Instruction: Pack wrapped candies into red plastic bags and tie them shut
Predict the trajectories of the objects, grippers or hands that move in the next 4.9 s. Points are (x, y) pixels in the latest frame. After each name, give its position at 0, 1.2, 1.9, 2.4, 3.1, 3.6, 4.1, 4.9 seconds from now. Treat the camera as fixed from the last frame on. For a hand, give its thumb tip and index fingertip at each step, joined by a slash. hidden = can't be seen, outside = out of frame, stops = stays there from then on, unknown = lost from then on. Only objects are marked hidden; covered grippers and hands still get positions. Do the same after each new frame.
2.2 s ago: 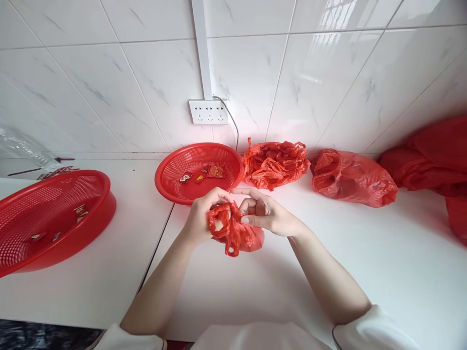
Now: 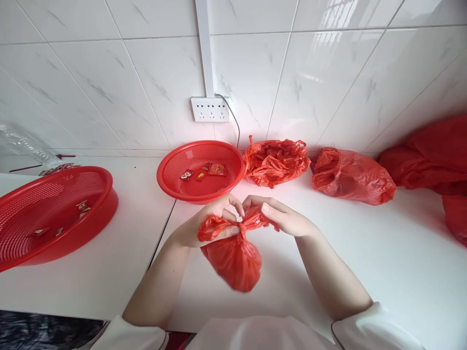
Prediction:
small filled red plastic bag: (235, 255) (247, 213) (269, 229) (360, 222) (441, 210) stops
red plastic bag with long handles: hidden hidden hidden hidden hidden (285, 169) (323, 210) (273, 216)
left hand: (240, 231)/(238, 219) (216, 200)/(204, 211) (229, 212)/(227, 213) (225, 213)/(224, 212) (229, 216)/(228, 215) (285, 190)/(276, 166) (278, 172)/(277, 168) (262, 237)/(264, 228)
right hand: (255, 211)/(247, 221) (270, 201)/(284, 215) (253, 244)/(243, 224) (343, 222)/(327, 215) (273, 166)/(272, 166) (289, 163)/(288, 164) (417, 159)/(413, 162) (280, 198)/(278, 200)

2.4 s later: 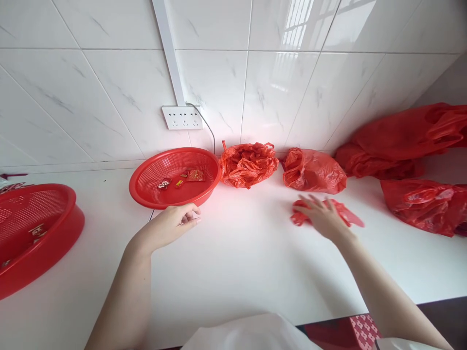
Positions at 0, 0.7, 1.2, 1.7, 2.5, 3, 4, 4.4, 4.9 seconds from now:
small filled red plastic bag: (325, 213) (380, 195) stops
red plastic bag with long handles: hidden hidden (251, 172) (279, 204) (242, 216) (229, 239) (222, 245) (224, 245) (218, 237)
left hand: (200, 219)/(201, 219) (204, 222)/(204, 221) (259, 191)/(249, 169) (250, 175)/(250, 172) (236, 237)/(237, 228) (212, 240)/(208, 254) (200, 256)/(210, 241) (204, 274)/(214, 230) (194, 218)/(200, 218)
right hand: (309, 214)/(296, 210) (246, 170)/(246, 170) (255, 166)/(255, 167) (334, 156)/(334, 159) (244, 198)/(244, 201) (261, 232)/(265, 247) unknown

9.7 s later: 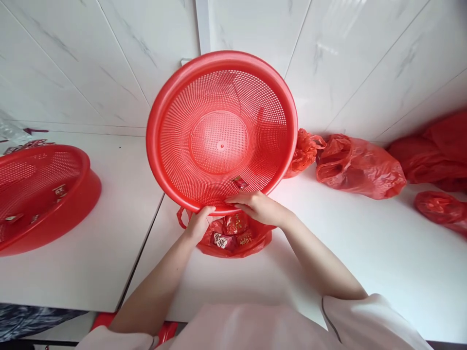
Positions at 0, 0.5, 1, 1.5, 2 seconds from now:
small red colander basket: (222, 135) (209, 138) (222, 137) (184, 129) (199, 126)
yellow and red wrapped candy: (233, 209) (233, 239) stops
pink and red wrapped candy: (240, 183) (231, 180) (236, 202) (226, 209) hidden
left hand: (217, 206)/(224, 198) (214, 204)/(220, 200) (216, 206)/(223, 197) (198, 197)/(205, 193) (197, 203)/(206, 206)
right hand: (236, 209)/(222, 201) (238, 197)/(231, 192) (238, 211)/(229, 200) (240, 210)/(223, 200) (247, 189)/(251, 177)

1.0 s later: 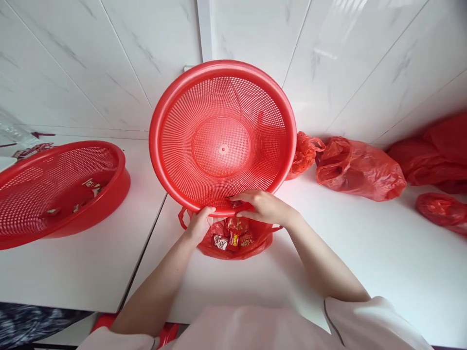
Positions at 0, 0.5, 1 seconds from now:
small red colander basket: (223, 140) (186, 132) (201, 129)
pink and red wrapped candy: (236, 203) (227, 209) hidden
left hand: (217, 207)/(224, 198) (200, 198)/(206, 194) (199, 204)/(207, 207)
right hand: (239, 212)/(230, 201) (241, 210)/(224, 201) (248, 190)/(251, 179)

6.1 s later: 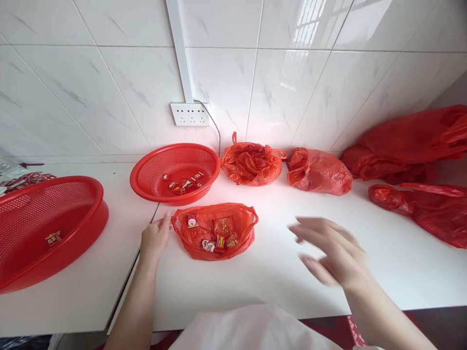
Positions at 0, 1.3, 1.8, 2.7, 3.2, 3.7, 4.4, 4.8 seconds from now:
red plastic bag with long handles: (215, 231) (225, 218) (219, 210) (225, 215) (228, 218) (236, 221) (366, 199) (366, 199)
left hand: (175, 215)/(175, 221) (239, 167)/(228, 186) (233, 192)/(238, 187) (206, 199)/(203, 199) (192, 213)/(190, 212) (191, 213)/(193, 213) (198, 214)/(191, 198) (166, 204)/(195, 196)
right hand: (285, 237)/(277, 214) (239, 172)/(226, 165) (239, 208)/(237, 208) (262, 171)/(256, 193) (250, 184)/(254, 184) (241, 232)/(233, 232) (291, 177)/(286, 173) (243, 167)/(243, 162)

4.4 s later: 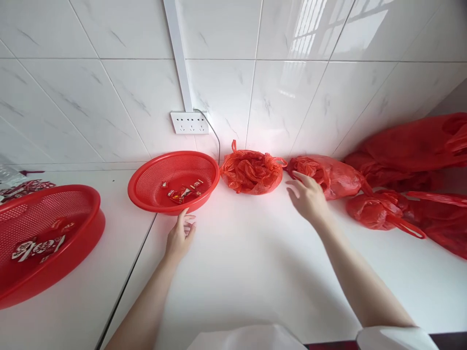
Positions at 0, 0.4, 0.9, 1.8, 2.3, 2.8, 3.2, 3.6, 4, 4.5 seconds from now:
red bag stuffed with spare bags: (252, 171) (252, 171) (258, 173) (258, 174) (258, 174) (258, 174) (258, 174) (254, 170) (261, 172) (258, 182)
empty red plastic bag: hidden hidden hidden hidden hidden hidden hidden (261, 161) (277, 155) (285, 160)
left hand: (196, 224)/(189, 208) (163, 215)/(193, 206) (185, 232)/(200, 210) (190, 229)/(189, 217) (192, 232)/(191, 217) (192, 232)/(191, 217) (179, 215)/(191, 217) (174, 212)/(175, 219) (184, 213)/(189, 232) (264, 188)/(259, 175)
right hand: (292, 187)/(287, 182) (243, 176)/(242, 170) (256, 188)/(258, 187) (257, 190)/(258, 189) (257, 190)/(258, 189) (257, 191)/(258, 189) (258, 177)/(256, 179) (269, 166)/(266, 156) (279, 161)/(287, 170) (292, 167)/(301, 173)

